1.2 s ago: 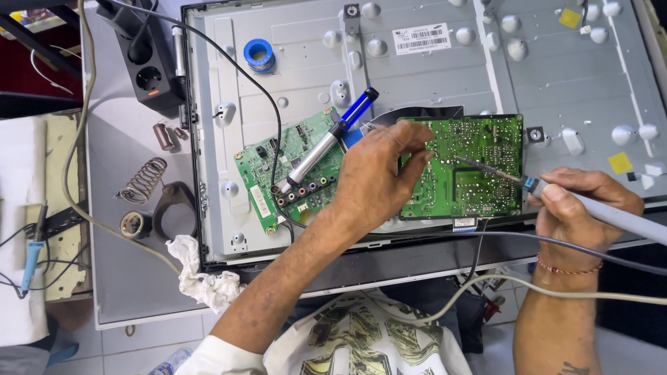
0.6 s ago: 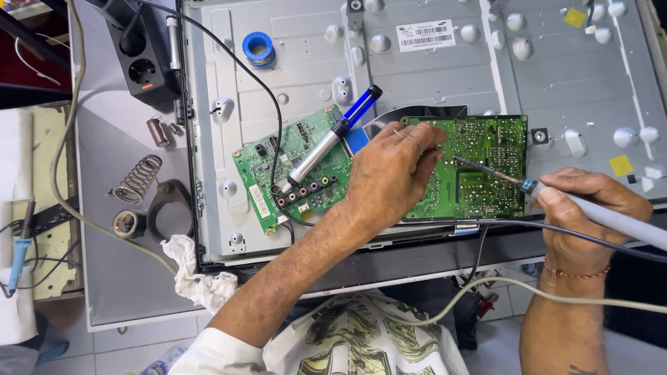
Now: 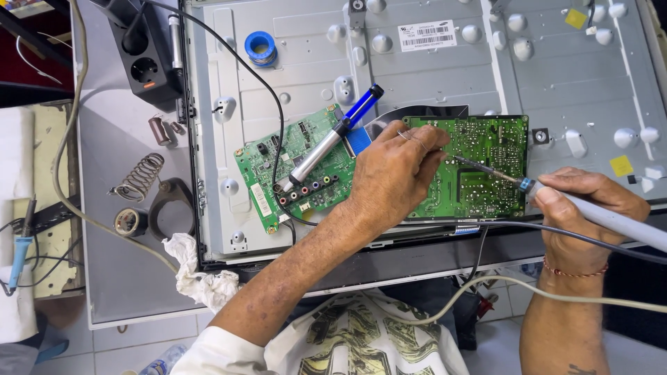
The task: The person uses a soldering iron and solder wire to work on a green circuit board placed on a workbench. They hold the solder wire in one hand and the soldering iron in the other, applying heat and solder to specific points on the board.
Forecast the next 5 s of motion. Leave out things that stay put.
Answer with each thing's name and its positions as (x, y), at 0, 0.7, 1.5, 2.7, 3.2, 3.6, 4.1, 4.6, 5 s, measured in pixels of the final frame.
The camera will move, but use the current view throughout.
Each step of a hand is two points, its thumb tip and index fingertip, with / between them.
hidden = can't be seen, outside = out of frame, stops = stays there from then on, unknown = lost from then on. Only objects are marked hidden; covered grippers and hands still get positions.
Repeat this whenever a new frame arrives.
grey-handled soldering iron: (563, 197) (563, 197) (568, 200) (565, 205) (566, 205) (570, 208) (564, 213) stops
right hand: (537, 187)/(548, 178) (538, 188)/(553, 177) (556, 191)/(564, 185) (547, 195)/(558, 185) (548, 196)/(559, 186) (553, 203)/(563, 191) (543, 202)/(555, 195) stops

